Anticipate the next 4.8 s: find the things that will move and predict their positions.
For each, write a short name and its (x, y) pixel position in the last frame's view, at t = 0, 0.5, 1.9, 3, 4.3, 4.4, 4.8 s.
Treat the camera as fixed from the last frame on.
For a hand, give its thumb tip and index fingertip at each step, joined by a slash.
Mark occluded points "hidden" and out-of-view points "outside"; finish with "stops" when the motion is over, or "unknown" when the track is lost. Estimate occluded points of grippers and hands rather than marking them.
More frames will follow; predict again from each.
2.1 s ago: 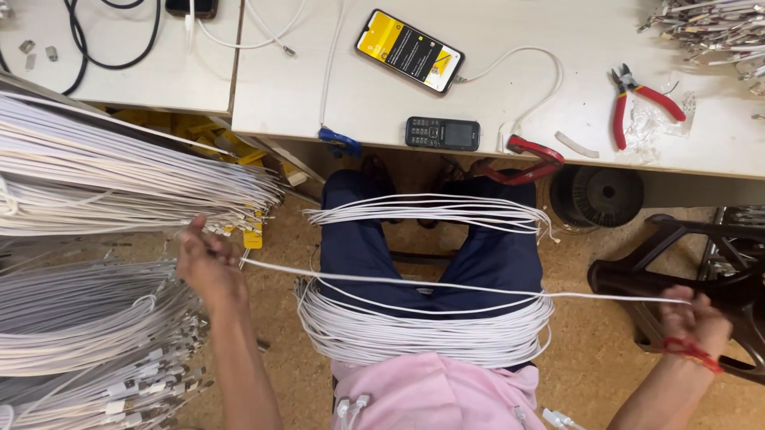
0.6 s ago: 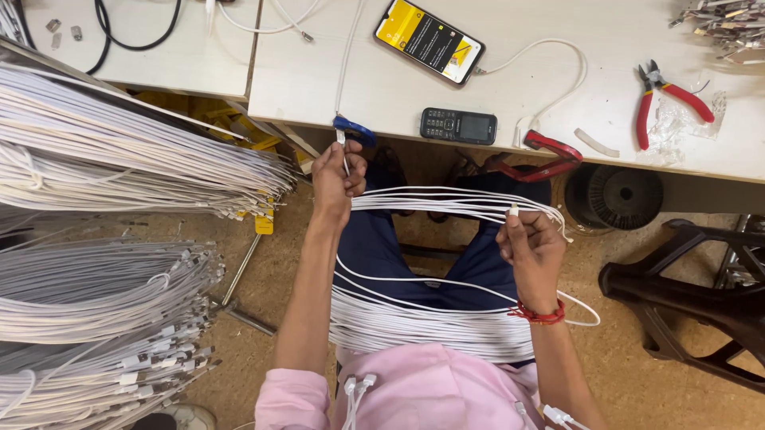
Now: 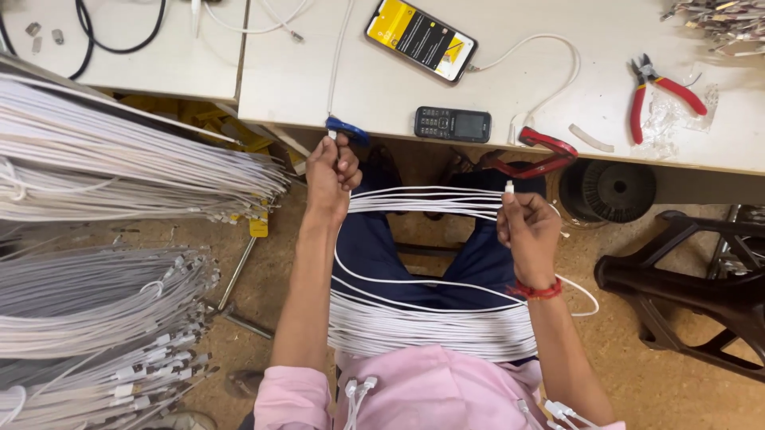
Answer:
left hand: (325, 136)/(344, 143) (324, 137)/(345, 144) (333, 144)/(327, 149) (330, 145)/(329, 152) (327, 143)/(327, 152) (327, 143)/(328, 152) (325, 180)/(332, 190)
right hand: (508, 195)/(505, 206) (515, 159)/(514, 174) (507, 167)/(523, 168) (513, 168)/(524, 168) (510, 165)/(519, 166) (510, 164)/(519, 163) (551, 197)/(552, 195)

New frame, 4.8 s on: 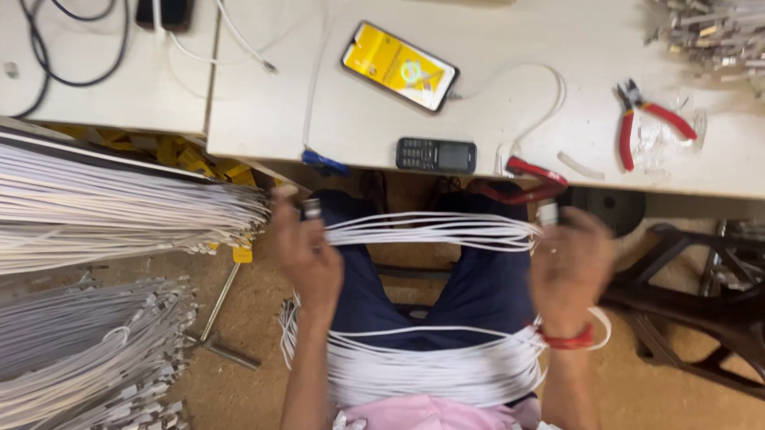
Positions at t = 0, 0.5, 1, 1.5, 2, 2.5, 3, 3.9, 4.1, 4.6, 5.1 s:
white USB cable: (433, 328) (442, 186) hidden hidden hidden hidden hidden hidden hidden hidden hidden
white USB cable: hidden hidden (416, 352) (419, 346) (421, 312) (420, 325) (430, 322) (427, 344) stops
left hand: (310, 219)/(317, 227) (110, 314)/(142, 291) (249, 277)/(260, 277) (276, 268)/(281, 259) (288, 320)/(302, 325) (188, 323)/(207, 328) (144, 281)/(168, 267) (314, 183)/(334, 195) (314, 181)/(335, 195) (313, 173)/(334, 184) (312, 173)/(332, 184)
right hand: (554, 232)/(555, 230) (750, 276)/(726, 270) (536, 293)/(528, 287) (409, 356)/(416, 353) (463, 317)/(464, 307) (627, 302)/(642, 313) (700, 309)/(701, 300) (559, 226)/(539, 224) (555, 223)/(534, 223) (527, 197)/(507, 204) (518, 185)/(498, 192)

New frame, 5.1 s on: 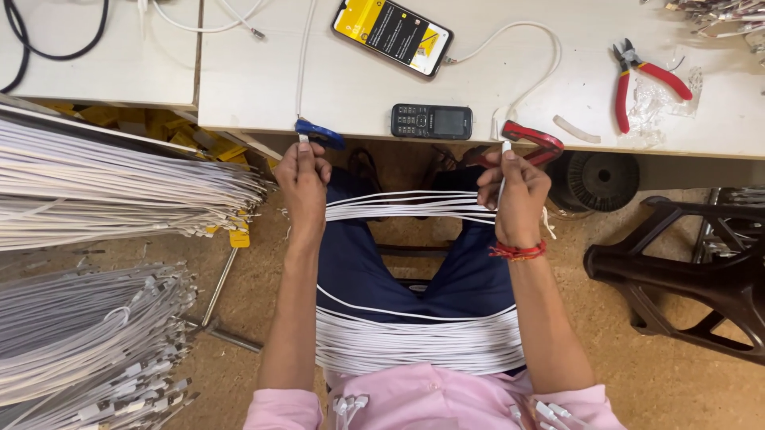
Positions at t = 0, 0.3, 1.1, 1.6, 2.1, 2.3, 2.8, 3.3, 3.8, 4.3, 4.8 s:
white USB cable: (421, 318) (418, 319) (414, 316) (413, 301) (416, 291) (410, 282) (409, 318) (411, 318) (416, 311) (405, 221) (406, 166)
left hand: (304, 142)/(324, 154) (303, 144)/(323, 157) (308, 146)/(306, 154) (327, 150)/(301, 143) (329, 161)/(297, 141) (327, 161)/(296, 138) (324, 154)/(299, 143) (306, 152)/(303, 160) (304, 184)/(311, 193) (26, 306)/(73, 278) (244, 256)/(243, 256)
right hand: (509, 152)/(490, 161) (507, 153)/(489, 161) (500, 159)/(510, 162) (501, 166)/(509, 166) (502, 179)/(513, 177) (502, 174)/(512, 172) (508, 166)/(515, 170) (509, 168)/(515, 167) (521, 197)/(523, 203) outside/(758, 220) (489, 272)/(482, 262)

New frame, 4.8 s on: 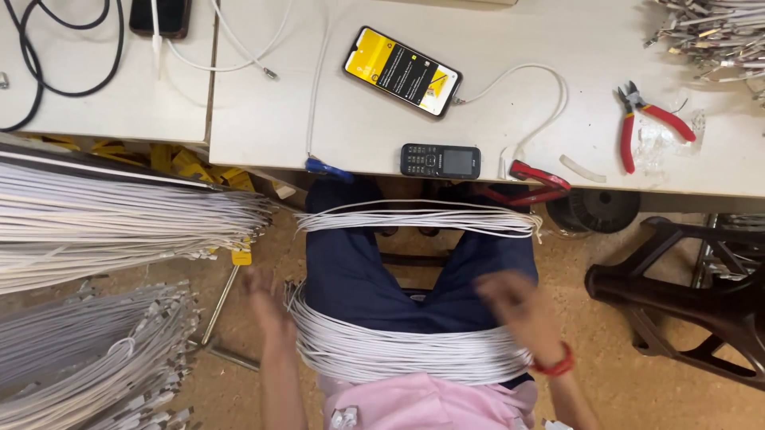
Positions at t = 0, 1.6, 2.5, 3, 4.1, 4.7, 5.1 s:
white USB cable: hidden (502, 321) (423, 265) (417, 264) (416, 263) (418, 269) (425, 268)
left hand: (252, 272)/(249, 270) (149, 320)/(204, 325) (277, 217)/(293, 213) (321, 178)/(340, 181) (321, 175)/(329, 176) (314, 170)/(322, 174) (316, 169)/(323, 173)

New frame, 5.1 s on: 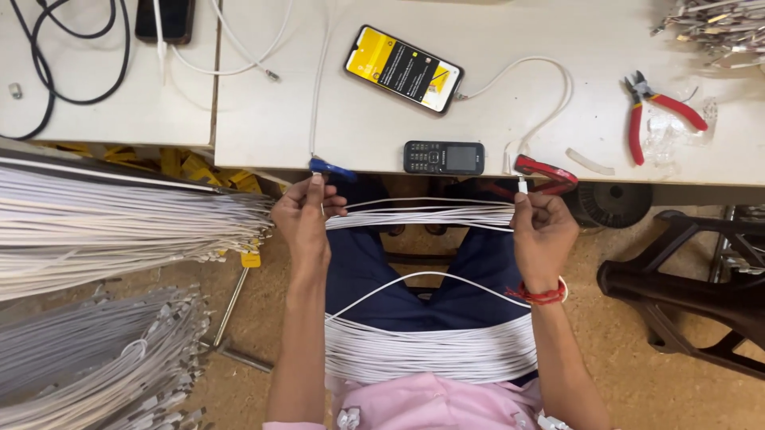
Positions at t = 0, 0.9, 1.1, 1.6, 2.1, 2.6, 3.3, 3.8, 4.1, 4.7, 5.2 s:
white USB cable: (430, 274) (435, 276) (434, 277) (432, 278) (433, 279) (431, 279) (430, 277) (430, 278) (432, 279) (434, 209) hidden
left hand: (317, 176)/(325, 180) (318, 175)/(327, 181) (317, 174)/(327, 182) (316, 175)/(329, 186) (314, 189)/(325, 191) (316, 195)/(327, 200) (314, 194)/(327, 200) (316, 191)/(331, 197) (316, 203)/(332, 210) (135, 303)/(149, 280) (271, 263)/(256, 259)
right hand: (521, 196)/(522, 201) (519, 189)/(520, 197) (517, 189)/(519, 195) (514, 191)/(526, 195) (516, 196)/(527, 201) (518, 199)/(527, 202) (516, 201)/(525, 206) (517, 202)/(526, 206) (519, 219)/(532, 221) (724, 247)/(696, 236) (438, 355)/(439, 338)

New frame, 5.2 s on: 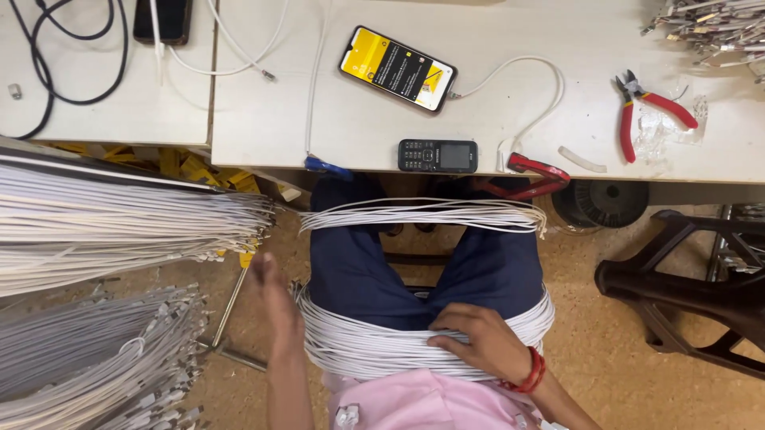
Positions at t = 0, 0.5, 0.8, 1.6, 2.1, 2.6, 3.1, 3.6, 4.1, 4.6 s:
white USB cable: hidden (436, 319) (445, 304) (441, 279) (431, 266) (423, 271) (427, 304) (426, 302) (427, 307) (427, 309)
left hand: (271, 256)/(257, 254) (383, 299)/(416, 325) (267, 302)/(281, 306) (208, 253)/(220, 253) (319, 183)/(336, 186) (318, 176)/(337, 179) (315, 167)/(333, 170) (314, 165)/(333, 169) (316, 167)/(334, 170) (326, 177)/(309, 186)
right hand: (435, 343)/(436, 326) (450, 326)/(459, 314) (576, 283)/(573, 280) (706, 271)/(690, 258) (637, 205)/(611, 210) (549, 213)/(527, 218) (517, 184)/(498, 198) (513, 172)/(496, 189) (511, 167)/(493, 182) (506, 179)/(522, 180)

